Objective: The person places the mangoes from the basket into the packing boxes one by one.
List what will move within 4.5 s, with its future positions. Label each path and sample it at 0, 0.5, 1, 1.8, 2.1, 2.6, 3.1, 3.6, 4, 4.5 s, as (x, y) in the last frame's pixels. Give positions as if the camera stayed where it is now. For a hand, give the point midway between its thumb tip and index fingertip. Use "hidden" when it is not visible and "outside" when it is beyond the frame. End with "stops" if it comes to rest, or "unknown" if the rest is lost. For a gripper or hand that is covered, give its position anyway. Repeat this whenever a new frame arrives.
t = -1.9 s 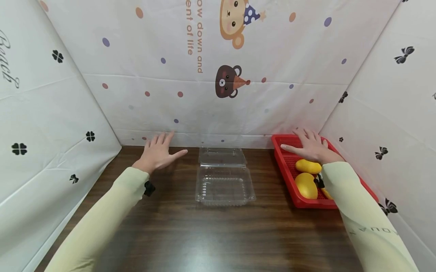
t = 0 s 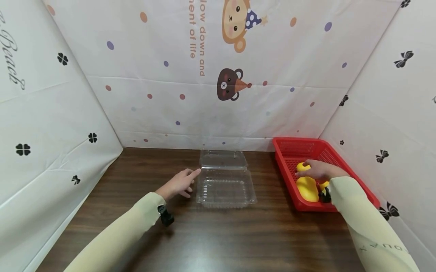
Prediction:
large yellow mango: (307, 189) (307, 189) (308, 188) (306, 188) (305, 187) (304, 185) (305, 183) (307, 181) (309, 179) (309, 177)
left hand: (198, 173) (204, 179) (203, 180) stops
right hand: (304, 173) (309, 179) (310, 183) (309, 183) (306, 184) (304, 183) (304, 180) (307, 177) (308, 176) (307, 174)

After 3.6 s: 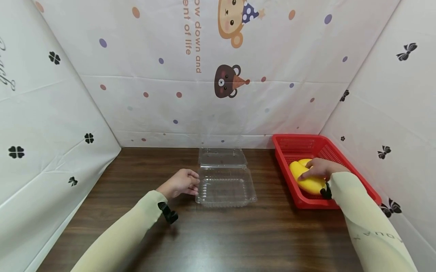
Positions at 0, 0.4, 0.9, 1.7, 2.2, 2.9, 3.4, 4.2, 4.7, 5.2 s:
large yellow mango: (307, 179) (309, 177) (309, 175) (306, 168) (304, 164) (294, 160) (282, 158) (261, 157) (250, 157) (241, 160)
right hand: (307, 175) (308, 174) (307, 172) (305, 166) (302, 161) (290, 158) (280, 157) (258, 158) (248, 159) (240, 162)

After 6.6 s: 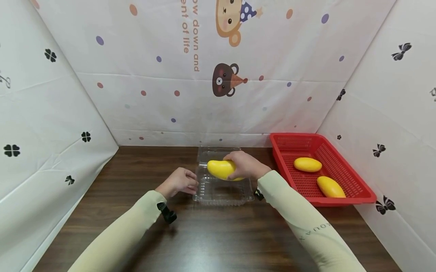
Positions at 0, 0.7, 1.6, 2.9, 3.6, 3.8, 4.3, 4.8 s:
large yellow mango: (227, 171) (219, 175) stops
right hand: (226, 172) (218, 176) (216, 177) (217, 178) (217, 178) (217, 177) (219, 176) (222, 174)

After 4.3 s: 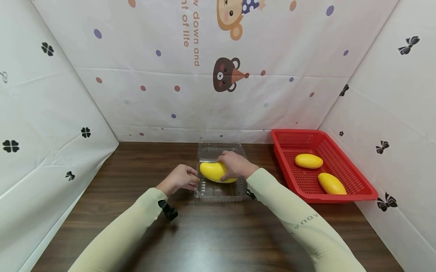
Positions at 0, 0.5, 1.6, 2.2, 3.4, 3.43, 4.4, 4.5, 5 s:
right hand: (220, 173) (223, 171) (241, 157) (252, 149) (278, 140) (279, 140) (293, 143) (295, 145) (300, 152)

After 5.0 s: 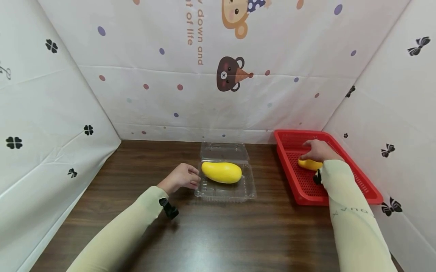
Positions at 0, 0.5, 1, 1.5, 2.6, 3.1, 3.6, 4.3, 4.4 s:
right hand: (303, 153) (307, 156) (309, 160) (310, 163) (312, 165) (311, 166) (310, 162) stops

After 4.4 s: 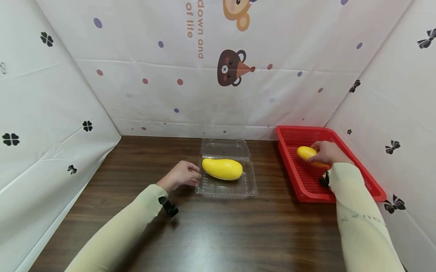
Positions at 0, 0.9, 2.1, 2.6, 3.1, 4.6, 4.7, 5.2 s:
small yellow mango: (311, 156) (303, 150) (289, 149) (279, 152) (266, 155) (235, 171) (233, 172) (222, 177)
right hand: (312, 156) (305, 151) (292, 152) (281, 154) (268, 158) (236, 174) (233, 174) (223, 180)

